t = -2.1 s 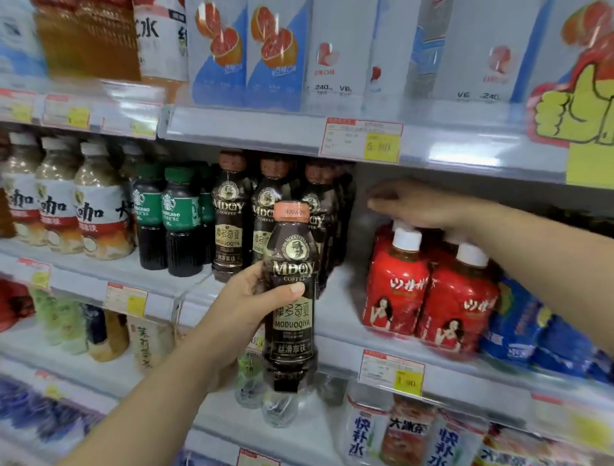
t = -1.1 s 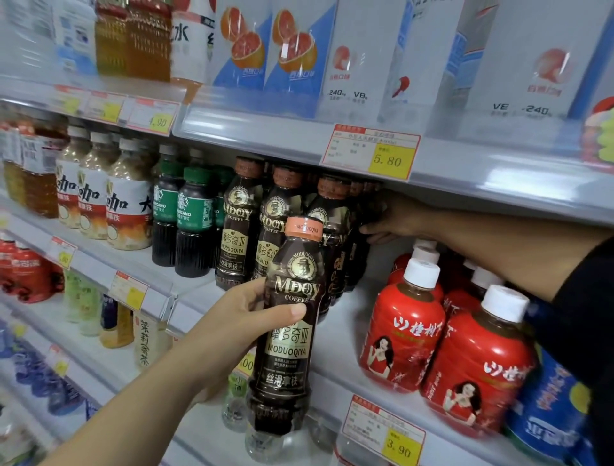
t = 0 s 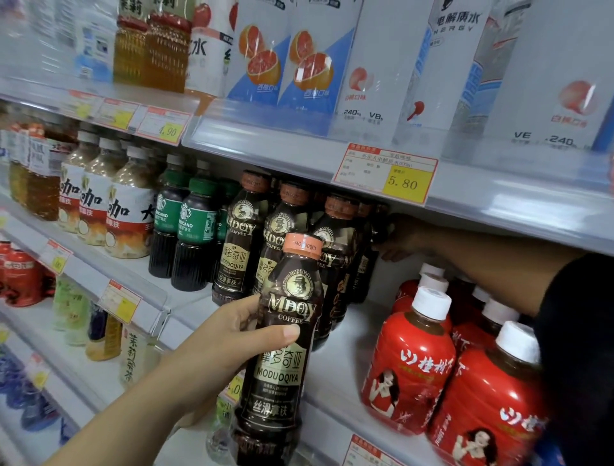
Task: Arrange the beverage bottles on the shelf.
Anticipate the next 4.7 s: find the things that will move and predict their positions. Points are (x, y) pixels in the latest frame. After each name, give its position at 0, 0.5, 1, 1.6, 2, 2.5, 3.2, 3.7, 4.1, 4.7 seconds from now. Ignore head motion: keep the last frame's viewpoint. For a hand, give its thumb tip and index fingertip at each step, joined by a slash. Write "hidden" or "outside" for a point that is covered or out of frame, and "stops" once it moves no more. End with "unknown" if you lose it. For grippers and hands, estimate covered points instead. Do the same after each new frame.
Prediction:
dark MDQY coffee bottle with orange-brown cap: (283, 351) (284, 343) (284, 350) (279, 336) (284, 298) (317, 264) (345, 290) (341, 285) (341, 282) (323, 272)
left hand: (300, 342)/(314, 314) (299, 342)/(312, 314) (301, 337)/(313, 316) (305, 351)/(321, 305) (318, 328)/(329, 272) (334, 304)/(351, 228) (300, 289)/(324, 230) (310, 294)/(331, 233) (254, 251)/(257, 204) (266, 266)/(273, 211)
right hand: (369, 246)/(370, 233) (372, 245)/(374, 229) (373, 243)/(372, 226) (370, 243)/(377, 263) (338, 259)/(335, 229) (328, 280)/(363, 218) (359, 249)/(391, 219) (356, 253)/(386, 226) (305, 299)/(323, 240) (314, 271)/(333, 225)

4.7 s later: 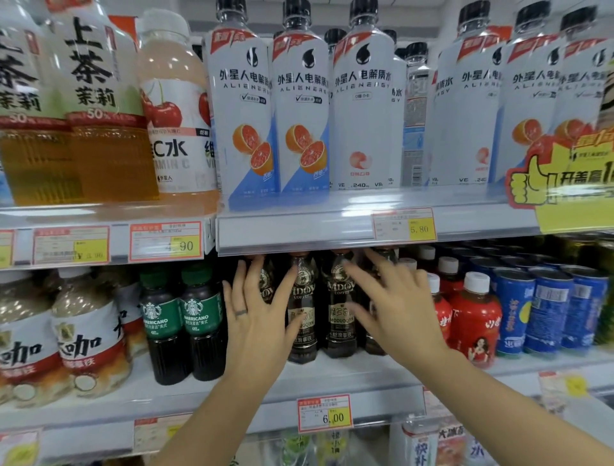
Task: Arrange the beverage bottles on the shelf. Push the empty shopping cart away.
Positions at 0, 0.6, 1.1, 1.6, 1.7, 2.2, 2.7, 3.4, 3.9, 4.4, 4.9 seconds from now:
left hand: (302, 314)/(291, 267) (324, 358)/(346, 286) (324, 353)/(342, 287) (306, 353)/(313, 291) (302, 352)/(302, 293) (268, 366)/(268, 330) outside unknown
right hand: (350, 300)/(352, 261) (370, 286)/(388, 232) (374, 299)/(397, 240) (379, 315)/(382, 267) (370, 323)/(379, 273) (298, 401)/(290, 370) outside outside outside unknown

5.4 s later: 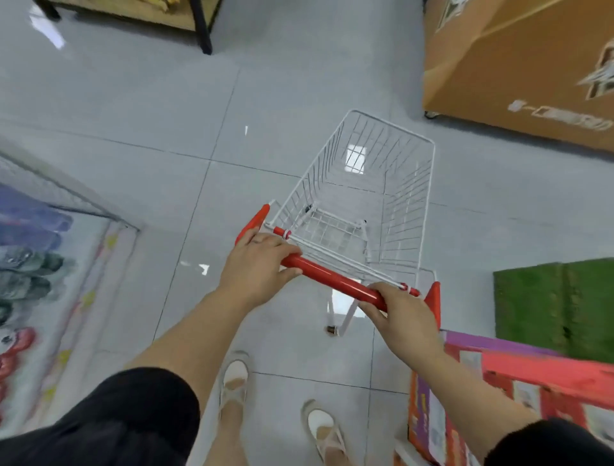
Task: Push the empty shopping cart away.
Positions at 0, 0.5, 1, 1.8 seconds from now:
white wire shopping cart with red handle: (355, 211) (484, 185) (599, 204) outside
left hand: (302, 265)/(301, 246) (404, 215)/(408, 205) (496, 206)/(502, 201) (551, 213)/(558, 217)
right hand: (359, 298)/(364, 288) (437, 266)/(441, 264) (507, 260)/(512, 265) (540, 268)/(544, 275)

